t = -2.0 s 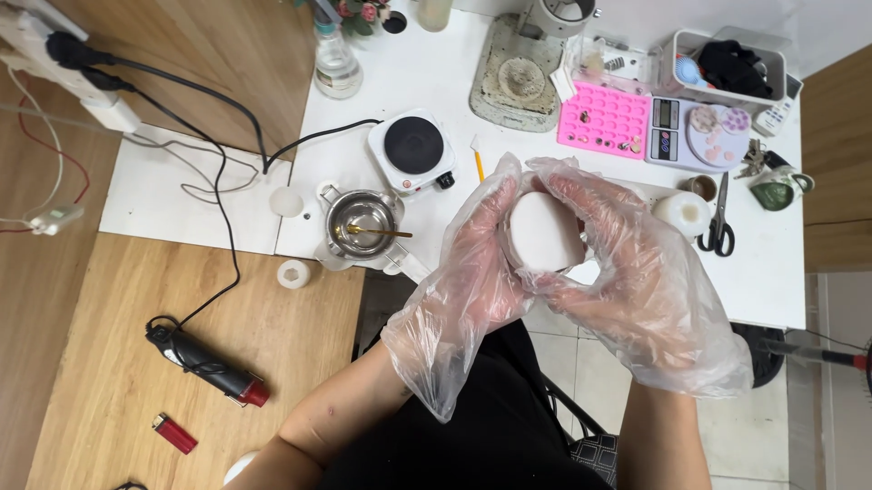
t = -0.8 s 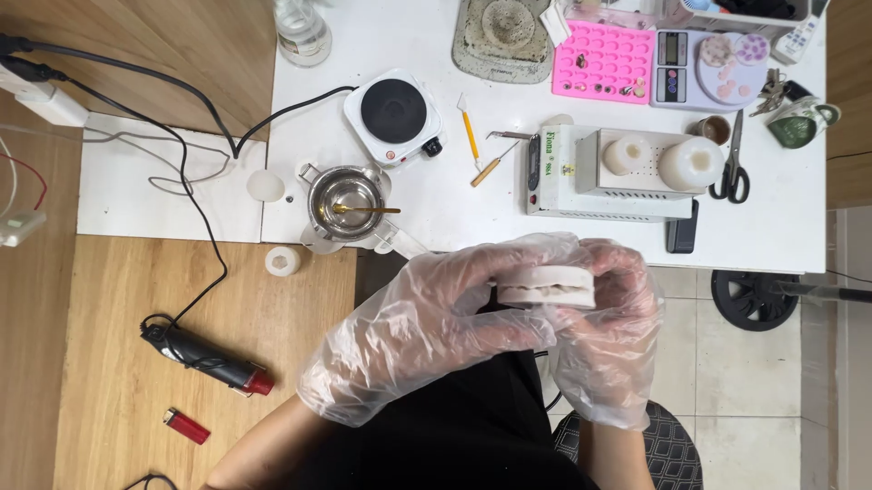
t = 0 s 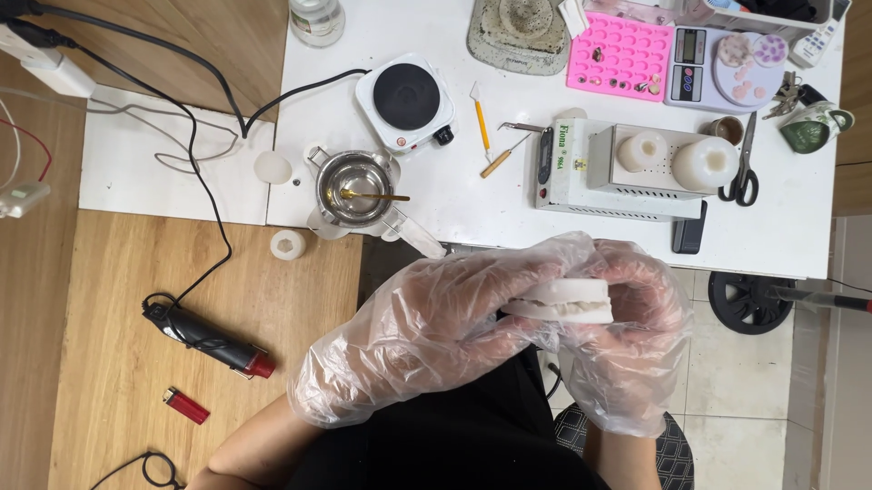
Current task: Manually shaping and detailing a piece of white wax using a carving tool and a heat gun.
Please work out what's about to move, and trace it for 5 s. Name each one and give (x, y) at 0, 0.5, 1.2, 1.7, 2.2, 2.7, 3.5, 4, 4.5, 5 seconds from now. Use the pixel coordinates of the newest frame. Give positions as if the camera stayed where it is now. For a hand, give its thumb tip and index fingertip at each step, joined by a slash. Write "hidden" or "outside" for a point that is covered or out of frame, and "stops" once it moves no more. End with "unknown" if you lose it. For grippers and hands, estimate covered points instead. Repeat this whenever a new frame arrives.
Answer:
larger white petal mold half with wax: (561, 312) (564, 314) (536, 318) (511, 271) (498, 238) (477, 224) hidden hidden hidden hidden
smaller white petal mold half: (561, 291) (565, 293) (542, 300) (521, 253) hidden hidden hidden hidden hidden hidden
left hand: (533, 328)/(553, 261) (518, 335)/(548, 265) (508, 326)/(526, 269) (489, 271)/(489, 234) (494, 226)/(487, 225) (490, 206)/(477, 207) (499, 223)/(497, 188) (495, 231)/(495, 199) (488, 236)/(492, 206) unknown
right hand: (568, 314)/(598, 274) (568, 310)/(600, 280) (539, 315)/(582, 287) (520, 292)/(558, 239) (613, 267)/(622, 258) (596, 287)/(597, 284) (466, 228)/(460, 214) (465, 246)/(458, 231) (464, 248)/(461, 235) (462, 268)/(454, 246)

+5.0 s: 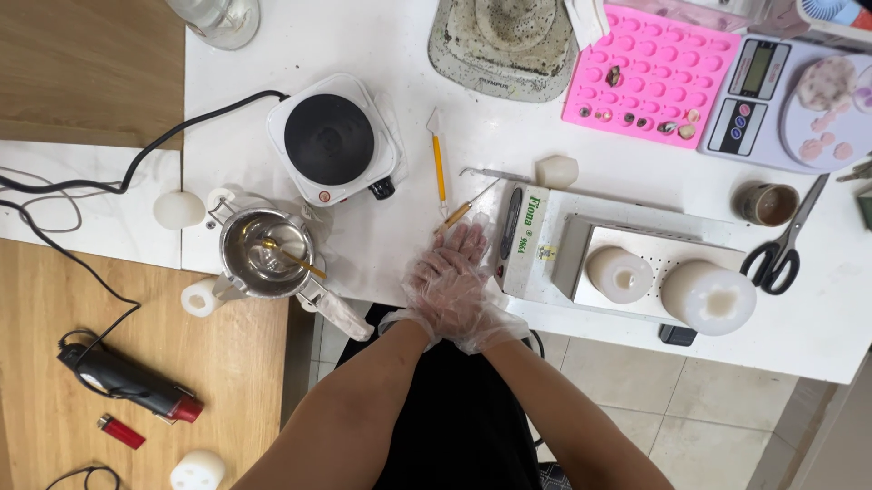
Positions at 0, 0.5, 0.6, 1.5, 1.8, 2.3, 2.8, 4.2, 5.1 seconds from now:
larger white petal mold half with wax: hidden hidden hidden hidden hidden hidden (453, 233) (572, 373) (532, 329)
smaller white petal mold half: hidden hidden hidden hidden hidden hidden hidden (455, 322) (383, 326)
right hand: (421, 306)/(416, 278) (421, 285)/(418, 263) (419, 281)/(417, 262) (433, 300)/(429, 269) (435, 265)/(437, 244) (505, 348)/(526, 320) (494, 331)/(514, 301) (524, 379)/(717, 370) (504, 363)/(632, 301)

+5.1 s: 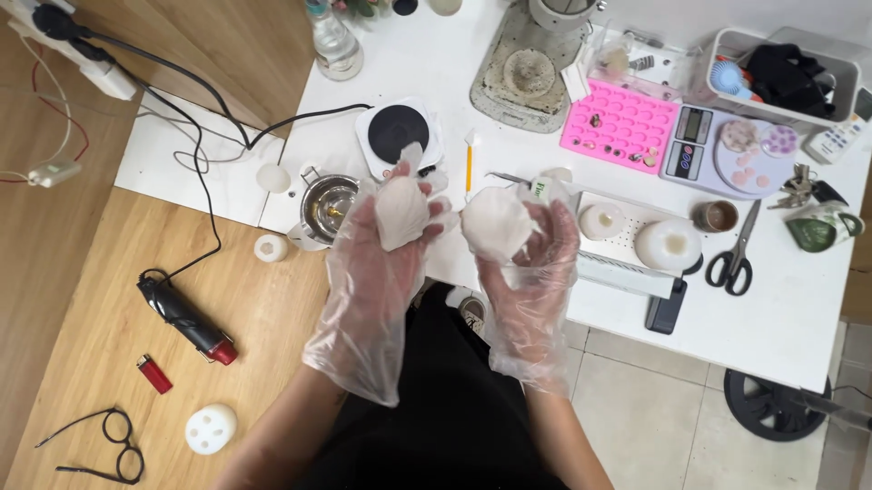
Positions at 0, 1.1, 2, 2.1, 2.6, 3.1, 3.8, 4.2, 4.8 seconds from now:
larger white petal mold half with wax: (496, 225) (476, 234) (477, 288) (476, 293) (476, 292) (467, 277) (471, 217) (470, 210) (386, 247)
smaller white petal mold half: (401, 212) hidden (476, 269) (475, 272) (477, 273) (467, 247) (402, 212) (378, 204) (357, 243)
left hand: (369, 189)/(414, 166) (425, 191)/(489, 176) (480, 314)/(501, 255) (484, 315)/(502, 266) (481, 313)/(507, 263) (458, 278)/(497, 243) (360, 186)/(409, 162) (324, 187)/(388, 160) (367, 255)/(408, 222)
right hand: (477, 256)/(556, 201) (486, 276)/(534, 216) (486, 302)/(494, 275) (487, 300)/(495, 271) (489, 293)/(495, 268) (479, 271)/(482, 248) (493, 240)/(497, 186) (487, 244)/(495, 187) (398, 243)/(418, 190)

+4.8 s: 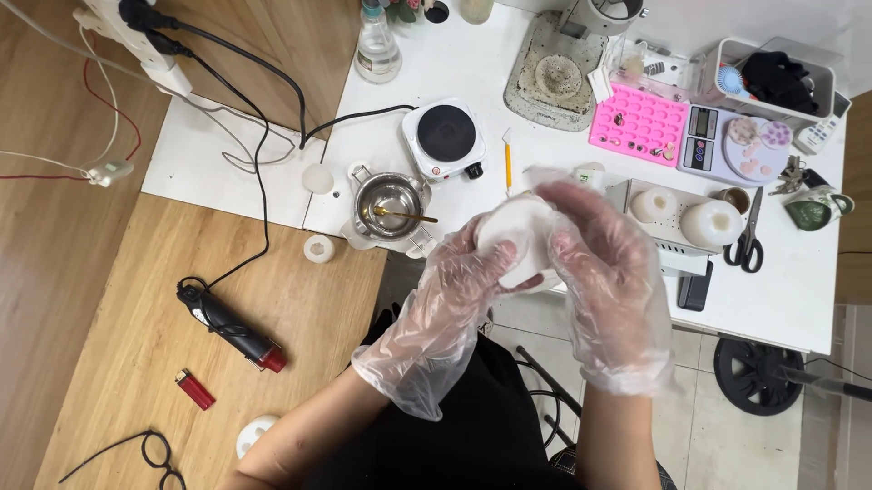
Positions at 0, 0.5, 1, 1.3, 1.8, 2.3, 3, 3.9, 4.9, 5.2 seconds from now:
larger white petal mold half with wax: (526, 238) (547, 261) (538, 282) (537, 280) (534, 282) (526, 262) (578, 203) (606, 204) (526, 250) (528, 259)
smaller white petal mold half: (493, 237) (537, 238) (537, 260) (536, 259) (533, 260) (523, 243) (491, 208) (486, 195) (522, 231) (525, 241)
left hand: (508, 247)/(520, 216) (556, 282)/(546, 236) (537, 313)/(513, 199) (538, 313)/(520, 202) (533, 310)/(518, 202) (534, 298)/(523, 201) (431, 197)/(494, 170) (437, 181)/(479, 153) (520, 270)/(515, 225) (521, 282)/(511, 241)
right hand: (561, 230)/(570, 180) (558, 265)/(561, 223) (529, 303)/(529, 276) (531, 297)/(531, 275) (523, 300)/(526, 269) (514, 273)/(525, 246) (608, 219)/(589, 177) (669, 227)/(627, 174) (537, 259)/(538, 225) (531, 267)/(538, 250)

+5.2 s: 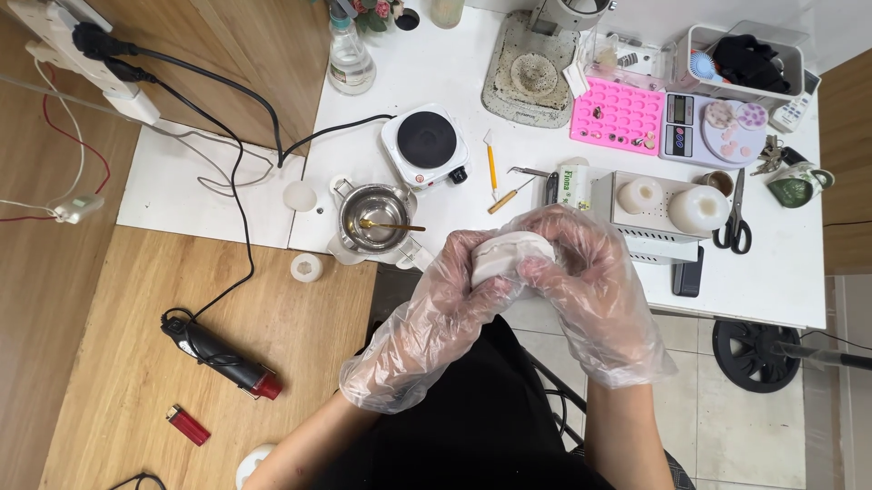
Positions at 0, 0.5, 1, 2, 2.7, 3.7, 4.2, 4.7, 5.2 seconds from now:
larger white petal mold half with wax: (514, 261) (508, 264) (517, 274) (520, 229) (577, 231) (550, 233) (461, 280) (423, 261) (386, 216)
smaller white petal mold half: (510, 244) (508, 248) (512, 259) (500, 224) (458, 206) (482, 227) (491, 234) stops
left hand: (509, 285)/(496, 244) (501, 283)/(497, 257) (509, 292)/(508, 251) (513, 275)/(484, 196) (452, 217)/(468, 210) (492, 216)/(510, 215) (421, 282)/(455, 250) (371, 251)/(415, 222) (325, 203)/(389, 174)
right hand: (518, 269)/(523, 252) (509, 268)/(522, 254) (496, 283)/(502, 254) (505, 248)/(520, 207) (629, 241)/(585, 198) (599, 229)/(584, 224) (507, 209)/(509, 204) (483, 185)/(488, 181) (483, 164)/(494, 169)

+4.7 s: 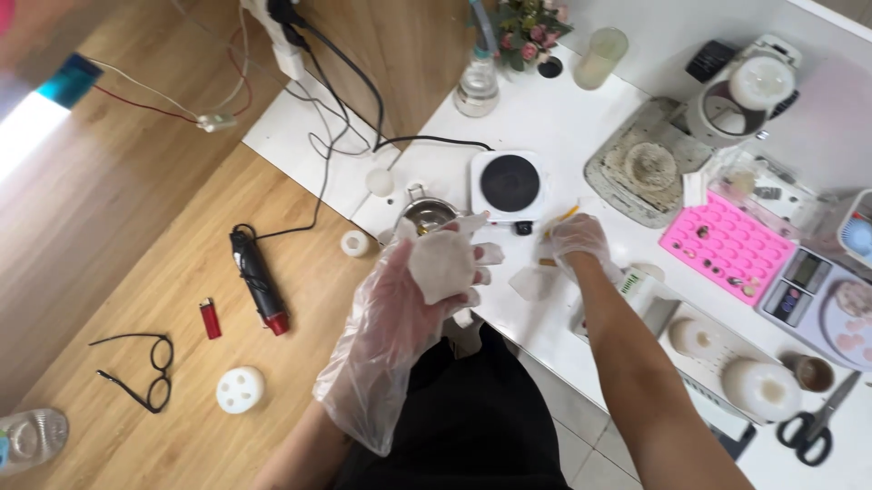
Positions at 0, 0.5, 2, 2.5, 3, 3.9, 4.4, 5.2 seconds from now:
larger white petal mold half with wax: (441, 265) (425, 212) (439, 211) (437, 209) (440, 214) (449, 234) (446, 229) (455, 245)
yellow-handled carving tool: (565, 216) (582, 199) (542, 261) (549, 265) (549, 272) (552, 259) (549, 255) (563, 250)
left hand: (399, 235)/(454, 229) (378, 178)/(450, 177) (401, 174)/(462, 171) (397, 171)/(457, 168) (401, 178)/(464, 175) (417, 184)/(479, 202) (417, 175)/(482, 202) (436, 188)/(493, 227)
right hand: (560, 229)/(567, 228) (567, 210)/(576, 219) (551, 252)/(553, 247) (549, 250)/(552, 250) (548, 258)/(544, 263) (551, 243)/(549, 247) (546, 240)/(542, 242) (561, 235)/(558, 238)

